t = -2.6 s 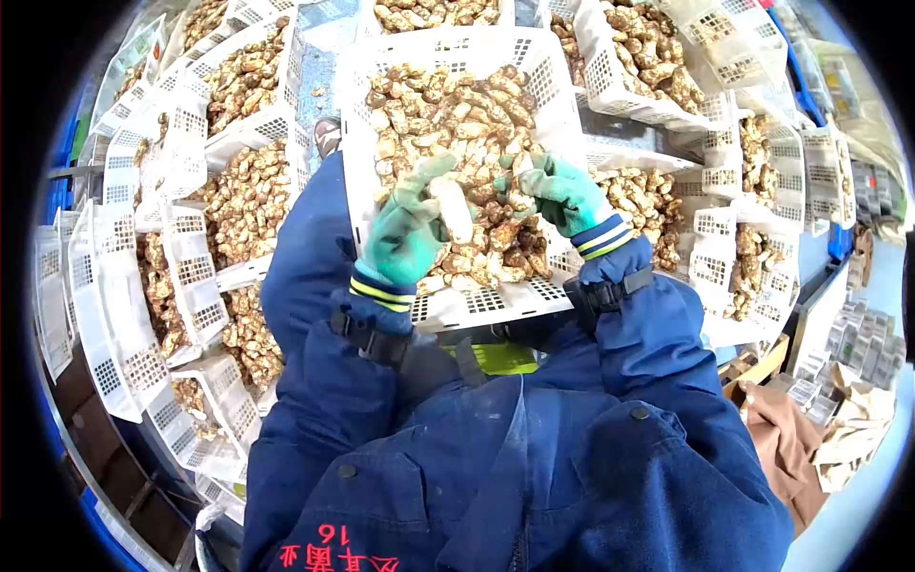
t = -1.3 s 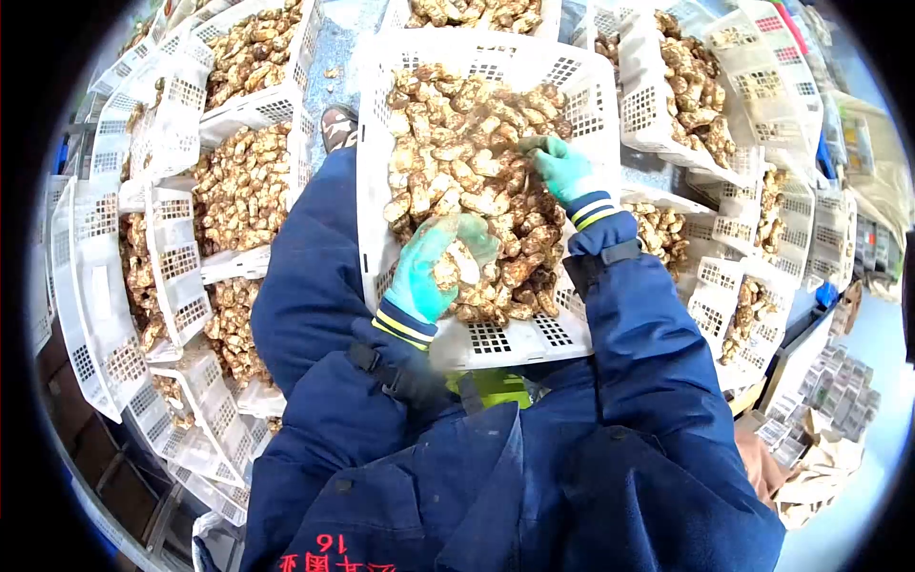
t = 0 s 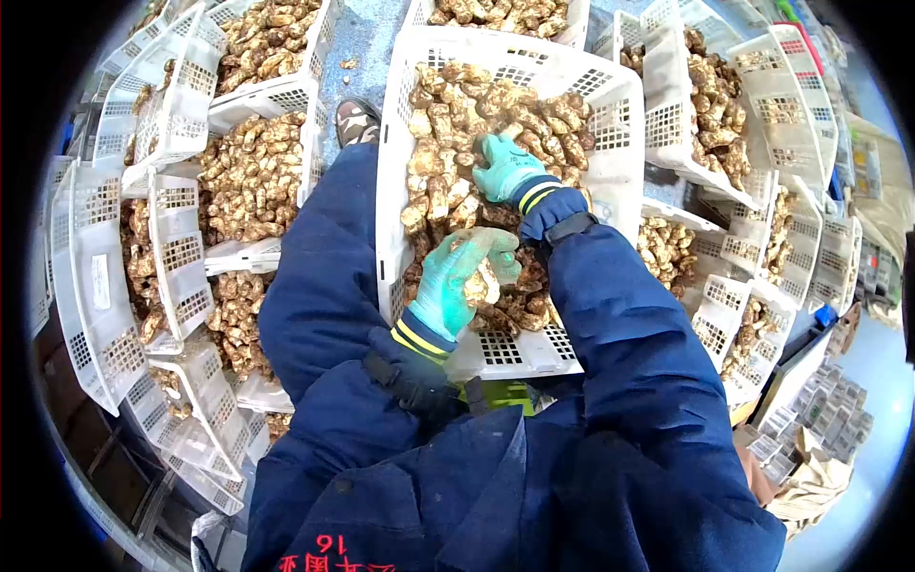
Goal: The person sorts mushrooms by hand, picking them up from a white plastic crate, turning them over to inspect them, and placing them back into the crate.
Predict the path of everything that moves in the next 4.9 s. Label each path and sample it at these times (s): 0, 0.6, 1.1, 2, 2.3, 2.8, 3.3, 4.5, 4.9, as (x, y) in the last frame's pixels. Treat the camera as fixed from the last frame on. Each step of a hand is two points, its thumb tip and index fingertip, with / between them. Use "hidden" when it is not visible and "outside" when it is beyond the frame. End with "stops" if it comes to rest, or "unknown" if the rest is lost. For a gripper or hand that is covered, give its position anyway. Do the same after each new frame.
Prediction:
handful of mushrooms: (480, 283) (479, 279) (487, 276) (475, 269) (489, 278) (484, 273) (491, 268) (459, 256) (473, 261)
left hand: (474, 237)/(503, 235) (487, 247)/(500, 232) (474, 244)/(494, 225) (467, 232)/(500, 211) (482, 245)/(522, 235) (499, 253)/(521, 242) (499, 251)/(522, 236) (429, 207)/(476, 185) (403, 241)/(490, 212)
right hand: (475, 167)/(484, 144) (462, 167)/(481, 151) (507, 207)/(547, 216) (555, 186)/(562, 198) (533, 130)/(534, 111) (515, 126)/(524, 123) (490, 111)/(499, 98) (528, 144)/(519, 132) (502, 131)/(478, 103)

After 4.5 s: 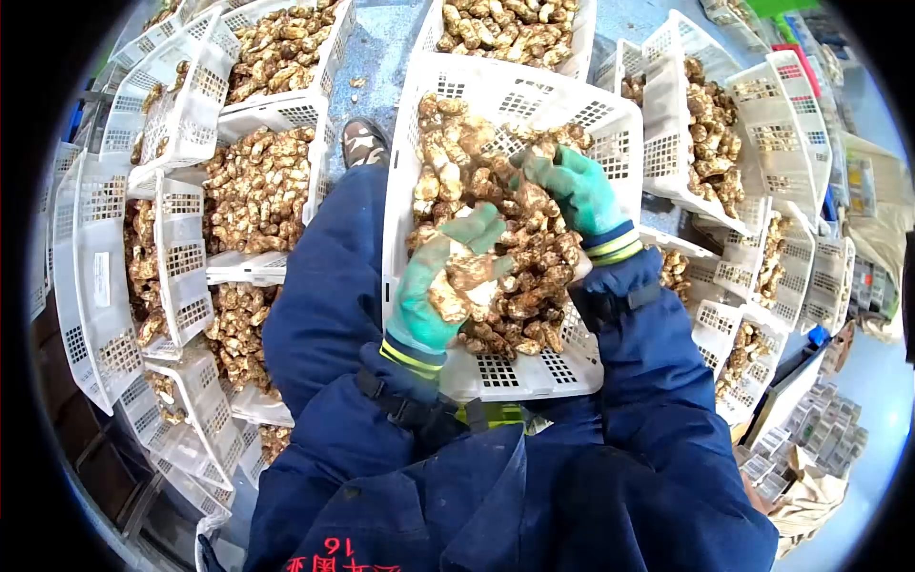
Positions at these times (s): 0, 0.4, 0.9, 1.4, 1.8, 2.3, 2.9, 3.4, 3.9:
handful of mushrooms: (465, 283) (480, 290) (493, 293) (509, 312) (528, 356) (528, 366) (526, 365) (667, 346) hidden
brown-capped mushroom: hidden hidden hidden hidden hidden (508, 220) (583, 216) (731, 307) hidden
left hand: (439, 236)/(483, 215) (416, 269)/(497, 244) (471, 270)/(525, 242) (490, 293)/(543, 287) (525, 364)/(558, 368) (524, 371)/(564, 366) (527, 367)/(561, 371) (654, 345)/(656, 313) (539, 370)/(548, 378)
right hand: (532, 177)/(524, 165) (506, 160)/(485, 131) (516, 159)/(513, 140) (607, 182)/(586, 160) (552, 168)/(555, 167) (509, 234)/(515, 210) (598, 201)/(570, 175) (731, 314)/(732, 294) (547, 270)/(534, 247)

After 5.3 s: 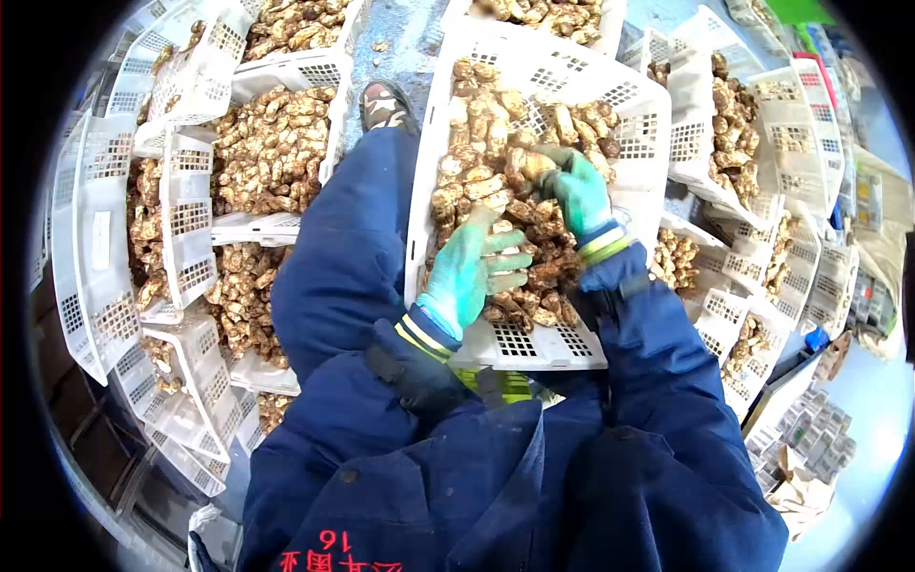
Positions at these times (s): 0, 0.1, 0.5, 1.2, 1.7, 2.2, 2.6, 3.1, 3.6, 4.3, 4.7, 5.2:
handful of mushrooms: (532, 166) (514, 216) (545, 263) (491, 258) (506, 240) (520, 315) (512, 309) (489, 261) (501, 283) (497, 281) (487, 273) (477, 261)
long pale mushroom: hidden hidden hidden hidden hidden hidden hidden (530, 199) (548, 247) hidden hidden hidden
left hand: (480, 208)/(506, 220) (476, 208)/(513, 221) (521, 244)/(562, 224) (481, 225)/(511, 199) (465, 214)/(514, 183) (526, 268)/(579, 292) (532, 300)/(557, 283) (450, 193)/(496, 174) (521, 232)/(550, 223) (500, 233)/(535, 229) (486, 235)/(502, 221) (460, 204)/(495, 208)
right hand: (541, 172)/(531, 155) (528, 227)/(518, 191) (496, 155)/(479, 125) (506, 157)/(523, 142) (551, 175)/(549, 166) (466, 190)/(475, 172) (576, 207)/(579, 199) (571, 209)/(551, 195) (513, 156)/(499, 135) (570, 183)/(573, 177) (468, 162)/(480, 137) (475, 169)/(498, 157)

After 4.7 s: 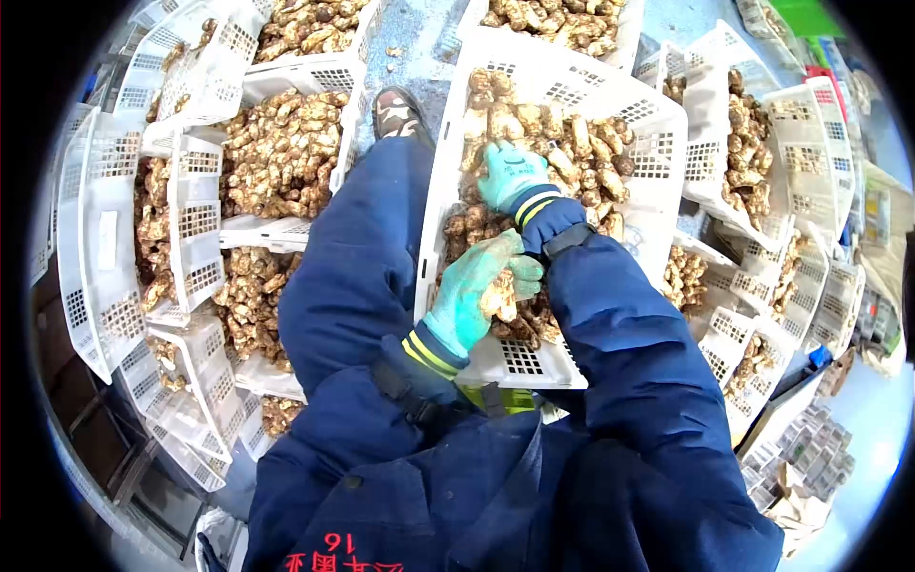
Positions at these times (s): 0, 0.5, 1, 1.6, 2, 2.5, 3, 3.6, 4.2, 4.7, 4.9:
handful of mushrooms: (497, 295) (489, 283) (527, 295) (528, 305) (530, 309) (531, 302) (544, 329) (552, 352) (538, 354) (564, 327) (608, 342)
brown-capped mushroom: hidden hidden hidden hidden hidden hidden hidden hidden hidden (629, 203) (742, 299)
left hand: (498, 257)/(515, 242) (474, 225)/(508, 229) (484, 242)/(557, 223) (502, 266)/(576, 249) (508, 260)/(580, 249) (506, 269)/(580, 251) (538, 300)/(587, 287) (538, 313)/(588, 302) (535, 317)/(600, 314) (563, 289)/(602, 276) (631, 323)/(649, 288)
right hand: (481, 177)/(494, 152) (489, 185)/(512, 173) (552, 149)/(549, 145) (456, 150)/(470, 156) (599, 135)/(564, 132) (532, 109)/(553, 111) (547, 120)/(560, 120) (621, 130)/(607, 142) (487, 206)/(489, 196) (622, 213)/(611, 194) (736, 299)/(733, 281)

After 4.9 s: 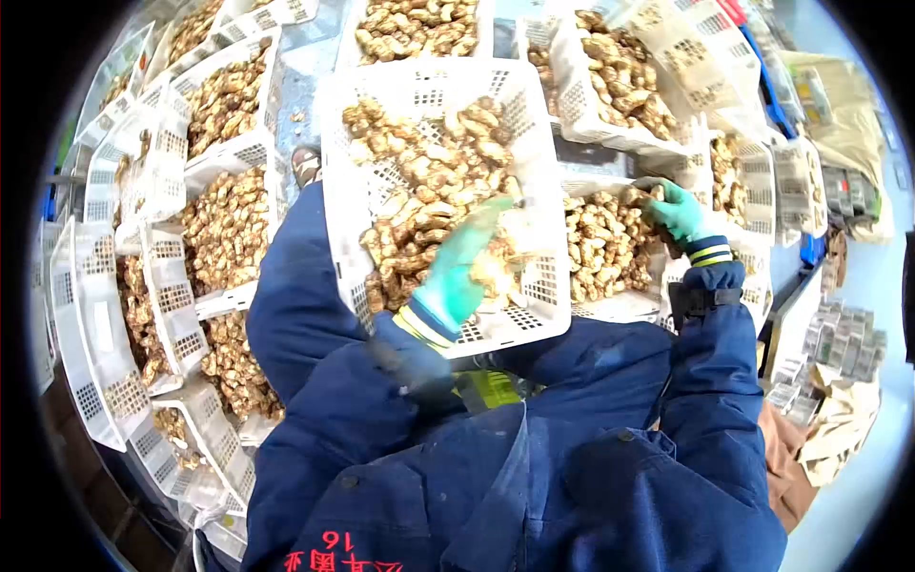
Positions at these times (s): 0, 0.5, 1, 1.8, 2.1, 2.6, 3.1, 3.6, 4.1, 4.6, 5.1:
handful of mushrooms: hidden hidden hidden (318, 250) (291, 248) (314, 252) (331, 236) (342, 245) (375, 246) (327, 252) (334, 263)
brown-capped mushroom: hidden hidden hidden hidden hidden hidden hidden (426, 196) (579, 216) hidden hidden
left hand: (506, 243)/(514, 209) (492, 296)/(517, 303) (470, 320)/(466, 333) (299, 234)/(321, 200) (259, 230)/(293, 200) (311, 231)/(318, 222) (290, 217)/(339, 192) (311, 233)/(362, 191) (358, 218)/(392, 197) (325, 228)/(336, 205) (309, 229)/(357, 198)
right hand: (642, 197)/(635, 185) (556, 201)/(550, 187) (392, 208)/(380, 192) (413, 293)/(395, 281) (412, 254)/(388, 234) (416, 279)/(407, 241) (412, 278)/(396, 242) (459, 204)/(439, 176) (615, 217)/(586, 206) (458, 278)/(453, 253) (429, 261)/(430, 227)

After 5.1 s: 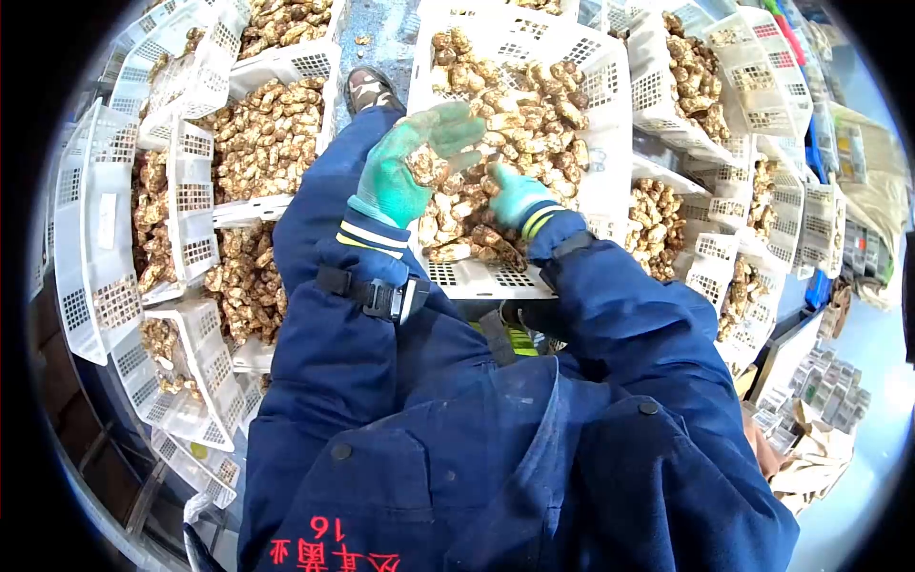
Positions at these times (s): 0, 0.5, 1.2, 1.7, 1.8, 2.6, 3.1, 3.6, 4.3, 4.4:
handful of mushrooms: (426, 164) (439, 144) (413, 149) (443, 160) (447, 155) (369, 122) (369, 124) (378, 125) stops
left hand: (417, 118)/(463, 107) (399, 96)/(452, 75) (378, 112)/(424, 94) (431, 109)/(470, 110) (432, 107)/(479, 100) (313, 103)/(359, 63) (315, 104)/(364, 65) (333, 100)/(372, 70) (335, 100)/(361, 63) (335, 99)/(363, 62)
right hand: (493, 198)/(497, 166) (519, 182)/(509, 165) (453, 263)/(449, 247) (524, 117)/(531, 118) (491, 112)/(495, 99) (512, 164)/(510, 152) (499, 206)/(501, 198) (465, 205)/(457, 194) (441, 237)/(440, 205) (439, 236)/(436, 206)

